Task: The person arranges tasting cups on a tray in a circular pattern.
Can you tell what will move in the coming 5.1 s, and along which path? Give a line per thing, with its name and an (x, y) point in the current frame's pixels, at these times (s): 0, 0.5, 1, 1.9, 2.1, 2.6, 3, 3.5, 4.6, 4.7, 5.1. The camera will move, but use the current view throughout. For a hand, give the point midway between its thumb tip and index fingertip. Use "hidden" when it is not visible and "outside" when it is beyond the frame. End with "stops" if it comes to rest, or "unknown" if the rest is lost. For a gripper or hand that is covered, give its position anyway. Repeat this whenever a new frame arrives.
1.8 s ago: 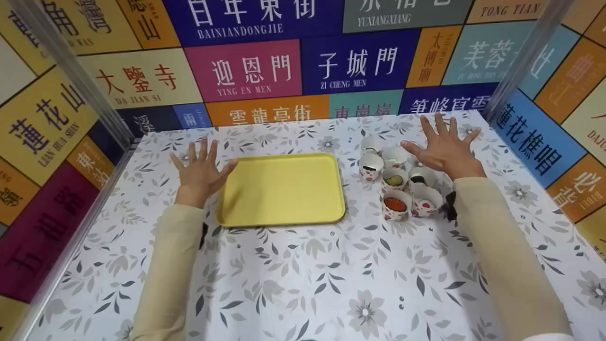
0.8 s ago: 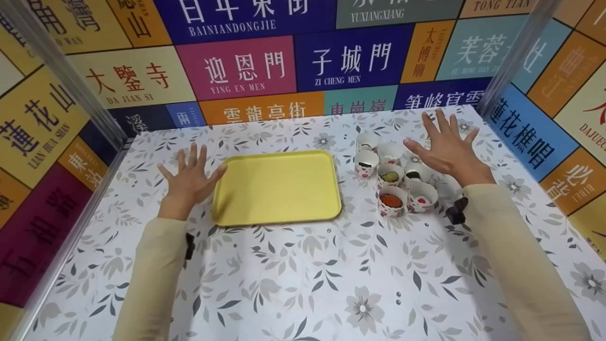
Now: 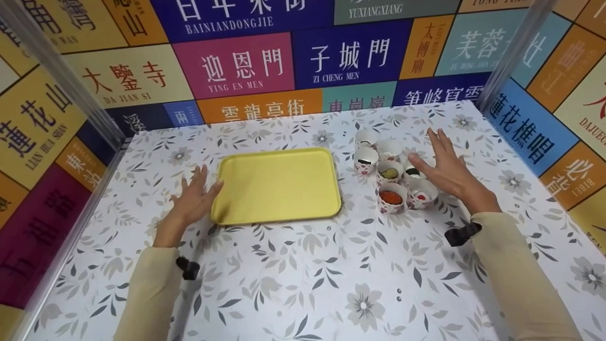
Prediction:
paper cup with white and red sushi: (421, 195) (421, 195) (421, 195) (422, 195) (423, 192) (419, 186) (413, 178) (390, 171) (350, 153) (345, 152) (332, 148)
left hand: (219, 168) (218, 181) (221, 190) stops
right hand: (426, 138) (432, 163) (429, 185) (424, 189) (426, 184) (422, 178) (416, 171) (395, 164) (354, 147) (350, 146) (337, 143)

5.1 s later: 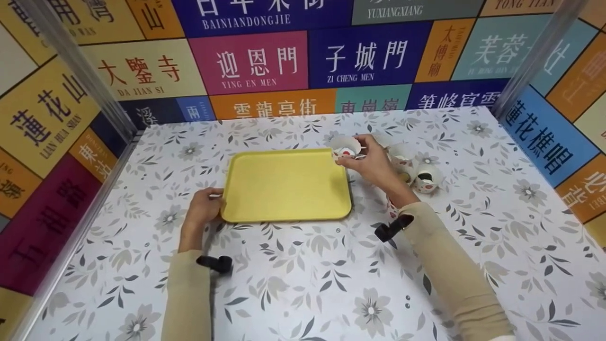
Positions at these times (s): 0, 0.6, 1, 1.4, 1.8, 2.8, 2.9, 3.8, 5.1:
paper cup with white and red sushi: (346, 150) (325, 151) (311, 155) (300, 155) (294, 152) (284, 154) stops
right hand: (350, 145) (330, 147) (317, 152) (304, 151) (299, 147) (294, 147) (295, 145) (331, 125) (411, 134)

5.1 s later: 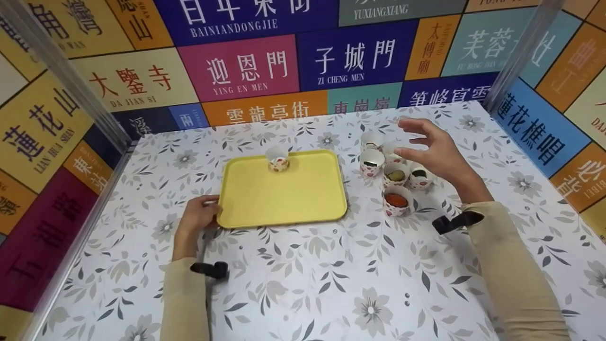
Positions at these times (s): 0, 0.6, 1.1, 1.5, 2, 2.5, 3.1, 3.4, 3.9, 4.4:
paper cup with seaweed-wrapped sushi: (421, 176) (421, 176) (421, 176) (421, 176) (423, 174) (424, 175) (425, 173) (428, 166) (425, 158) (411, 158)
right hand: (402, 132) (427, 151) (426, 161) (423, 166) (422, 168) (423, 168) (424, 163) (426, 160) (425, 151) (412, 150)

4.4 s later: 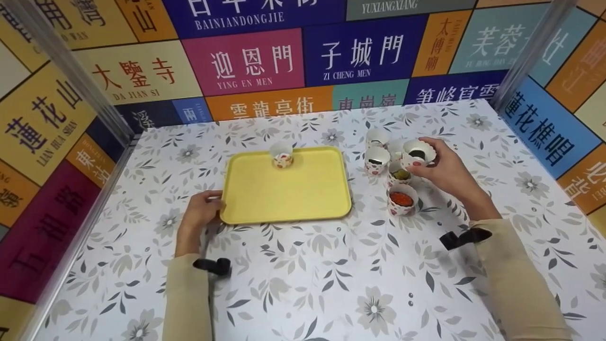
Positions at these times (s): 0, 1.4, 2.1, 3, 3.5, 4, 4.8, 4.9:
paper cup with seaweed-wrapped sushi: (418, 156) (361, 159) (330, 158) (303, 162) stops
right hand: (419, 148) (364, 152) (334, 152) (310, 157) stops

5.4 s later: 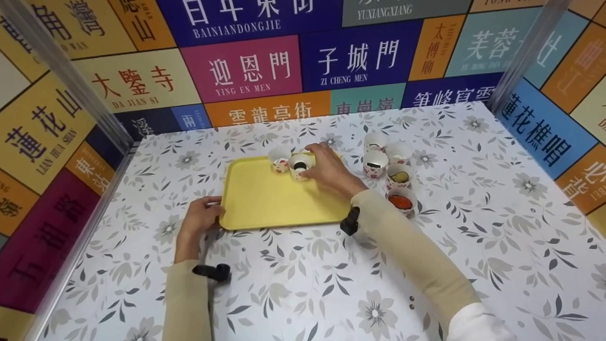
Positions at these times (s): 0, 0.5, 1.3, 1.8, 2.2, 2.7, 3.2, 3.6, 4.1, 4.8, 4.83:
right hand: (310, 157) (318, 153) (367, 154) (398, 173) (410, 186) (411, 197) (408, 198) (405, 199) (404, 198) (397, 196) (397, 196)

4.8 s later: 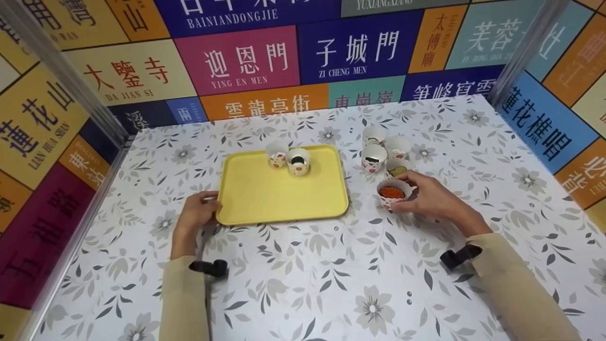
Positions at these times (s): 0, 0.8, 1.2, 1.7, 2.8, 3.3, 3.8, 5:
paper cup with orange roe sushi: (393, 194) (369, 190) (352, 185) (331, 177) (309, 178) stops
right hand: (395, 191) (372, 186) (355, 180) (337, 173) (315, 176) (313, 174) (314, 174) (352, 161)

